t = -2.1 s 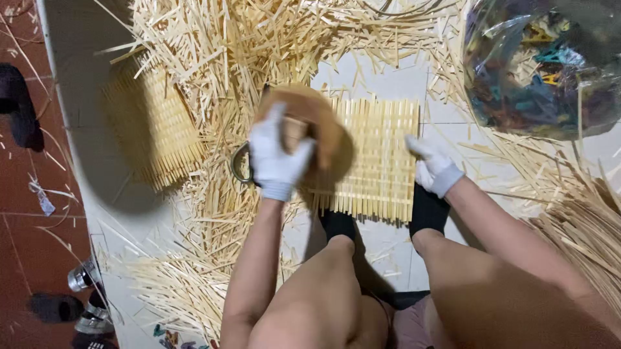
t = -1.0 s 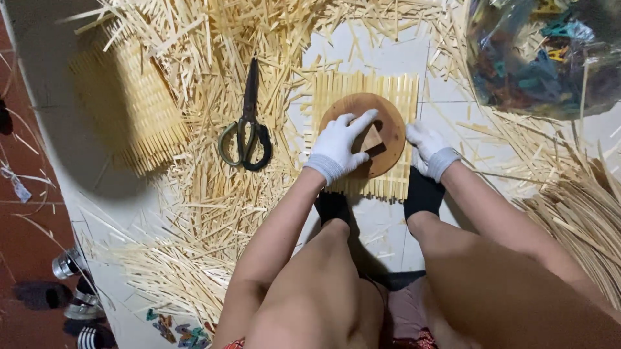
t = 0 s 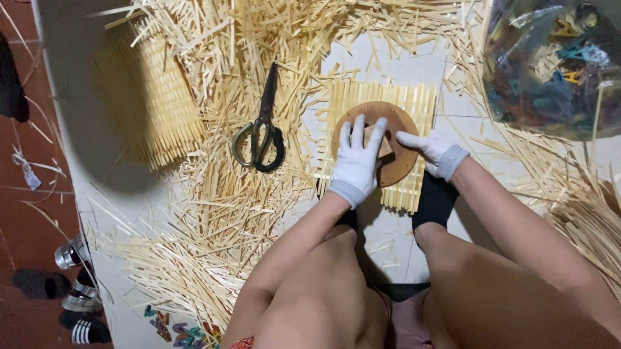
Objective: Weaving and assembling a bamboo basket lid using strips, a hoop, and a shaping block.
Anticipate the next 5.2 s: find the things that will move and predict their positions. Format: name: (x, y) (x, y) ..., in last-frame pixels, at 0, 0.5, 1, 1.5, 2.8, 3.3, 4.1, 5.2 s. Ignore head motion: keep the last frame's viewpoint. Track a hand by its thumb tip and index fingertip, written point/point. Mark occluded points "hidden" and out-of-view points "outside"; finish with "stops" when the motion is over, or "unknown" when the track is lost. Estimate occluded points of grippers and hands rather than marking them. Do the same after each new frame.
round wooden shaping block: (376, 144) (381, 131) hidden hidden hidden hidden hidden hidden
woven bamboo mat: (376, 145) (386, 123) (377, 136) (381, 130) (378, 129) (377, 133) (380, 129) (381, 123)
left hand: (375, 162)/(383, 118) (363, 147)/(336, 107) (350, 149)/(360, 127) (364, 170)/(382, 134) (351, 187)/(377, 139) (357, 126)/(352, 82) (354, 118)/(335, 79) (391, 193)/(390, 139)
right hand: (398, 137)/(392, 136) (408, 139)/(404, 130) (398, 156)/(379, 153) (413, 179)/(395, 140) (400, 160)/(392, 137) (402, 147)/(394, 69) (399, 138)/(415, 73) (387, 189)/(398, 123)

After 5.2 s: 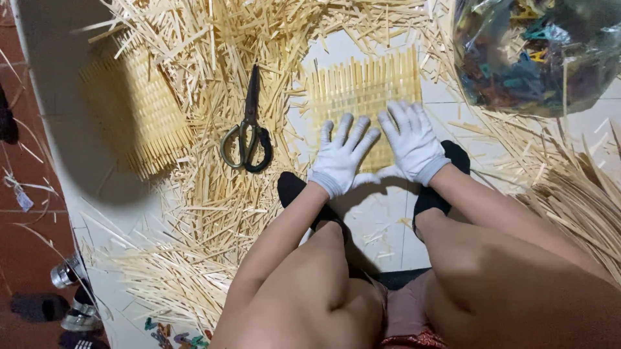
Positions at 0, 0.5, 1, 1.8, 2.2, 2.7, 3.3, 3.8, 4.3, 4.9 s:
thin bamboo hoop: hidden hidden hidden hidden hidden hidden outside outside outside (396, 84)
left hand: (381, 181)/(375, 129) (376, 175)/(376, 137) (378, 174)/(376, 137) (341, 134)/(317, 124) (338, 133)/(319, 126) (348, 136)/(359, 118) (345, 134)/(357, 118) (345, 132)/(356, 117) (346, 132)/(356, 116) (334, 114)/(331, 87)
right hand: (377, 179)/(382, 113) (374, 175)/(380, 112) (340, 112)/(344, 89) (389, 127)/(414, 112) (392, 123)/(417, 109) outside outside outside (496, 4)/outside (458, 104)/(444, 112)

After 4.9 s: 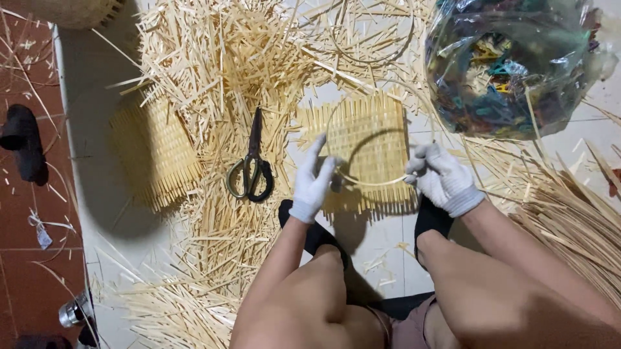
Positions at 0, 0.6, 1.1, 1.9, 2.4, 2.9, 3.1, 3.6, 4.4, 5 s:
woven bamboo mat: (357, 153) (357, 153) (357, 153) (357, 151) (359, 155) (362, 154) (364, 167) (367, 184) (365, 177) (370, 188)
thin bamboo hoop: (378, 133) (367, 166) (355, 161) (360, 155) (361, 156) (362, 154) (364, 168) (368, 186) (365, 177) (370, 187)
left hand: (328, 159)/(325, 138) (329, 170)/(328, 143) (313, 168)/(305, 140) (321, 159)/(316, 149) (324, 160)/(318, 151) (324, 159)/(320, 139) (327, 168)/(322, 148) (332, 190)/(328, 172) (356, 148)/(364, 138) (360, 150)/(365, 142)
right hand: (434, 146)/(423, 153) (397, 143)/(396, 136) (399, 141)/(394, 139) (394, 140)/(396, 129) (393, 143)/(395, 127) (396, 141)/(398, 128) (400, 156)/(402, 142) (405, 170)/(404, 158) (381, 148)/(372, 140) (378, 153)/(375, 146)

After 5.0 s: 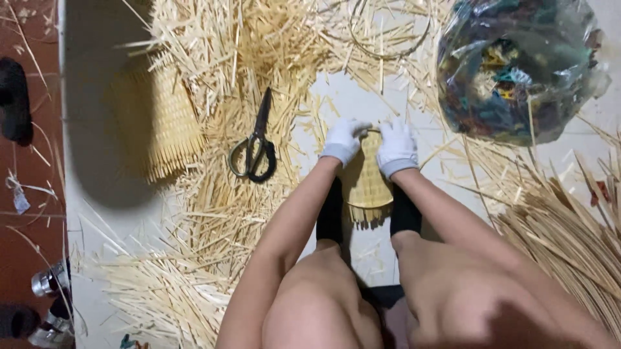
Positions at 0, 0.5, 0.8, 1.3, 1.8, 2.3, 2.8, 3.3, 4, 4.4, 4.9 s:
left hand: (362, 129)/(368, 122) (361, 126)/(365, 118) (364, 118)/(364, 116) (336, 149)/(338, 134) (338, 146)/(340, 134) (340, 154)/(340, 143) (329, 151)/(329, 145) (375, 214)/(376, 223) (353, 136)/(347, 137) (345, 136)/(349, 129) (346, 137)/(347, 136)
right hand: (382, 134)/(380, 126) (371, 113)/(375, 117) (372, 113)/(373, 121) (350, 122)/(345, 107) (339, 136)/(346, 135) (338, 140)/(348, 140) (341, 137)/(349, 138) (314, 167)/(324, 165) (413, 148)/(414, 144) (356, 128)/(359, 124) (353, 129)/(359, 134)

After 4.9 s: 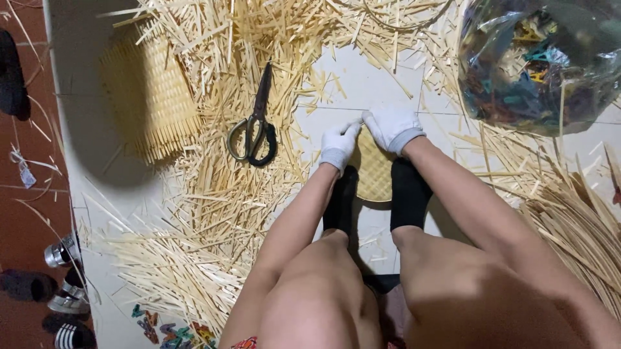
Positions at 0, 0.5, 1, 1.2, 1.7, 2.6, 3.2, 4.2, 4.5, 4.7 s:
round wooden shaping block: hidden hidden hidden hidden hidden hidden (366, 111) (389, 103) (385, 123) (381, 117)
woven bamboo mat: (377, 162) (377, 156) (380, 160) (386, 159) (385, 152) (390, 116) (364, 110) (396, 103) (389, 123) (384, 117)
thin bamboo hoop: (377, 162) (377, 156) (380, 160) (385, 159) (385, 151) hidden hidden hidden hidden hidden
left hand: (358, 124)/(359, 123) (345, 139)/(346, 138) (344, 152)/(336, 142) (344, 156)/(339, 150) (344, 148)/(343, 140) (362, 127)/(377, 95) (332, 113)/(323, 98) (336, 173)/(337, 165) stops
right hand: (366, 118)/(372, 122) (371, 108)/(380, 115) (408, 118)/(408, 110) (426, 155)/(432, 150) (428, 144)/(428, 139) (395, 115)/(395, 91) (386, 108)/(399, 63) (365, 117)/(375, 82) (362, 141)/(368, 111) (361, 133)/(361, 94)

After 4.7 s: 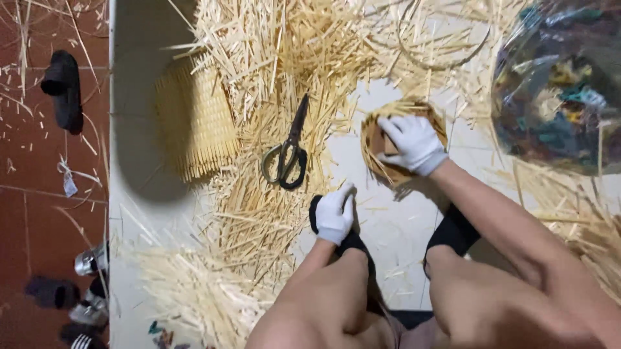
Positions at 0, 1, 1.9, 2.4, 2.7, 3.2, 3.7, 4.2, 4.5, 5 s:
round wooden shaping block: (401, 143) (414, 162) (414, 162) (414, 162) (423, 169) (438, 181) (425, 173) (431, 163) (427, 160) (439, 151)
woven bamboo mat: (404, 143) (413, 161) (413, 161) (413, 161) (423, 170) (441, 184) (427, 180) (438, 167) (434, 162) (442, 154)
large dark scissors: (291, 143) (298, 141) (217, 254) (353, 297) (367, 245) (359, 214) (386, 201) (375, 207) (380, 203) (378, 199)
left hand: (352, 197)/(353, 185) (291, 158)/(281, 147) (231, 228)/(217, 218) (350, 243)/(336, 229) (365, 224)/(355, 219) (368, 215)/(360, 210) (392, 208)/(380, 196) (386, 211)/(374, 208) (391, 211)/(379, 207) (389, 206)/(381, 193)
right hand: (380, 158)/(381, 121) (485, 227)/(486, 205) unknown

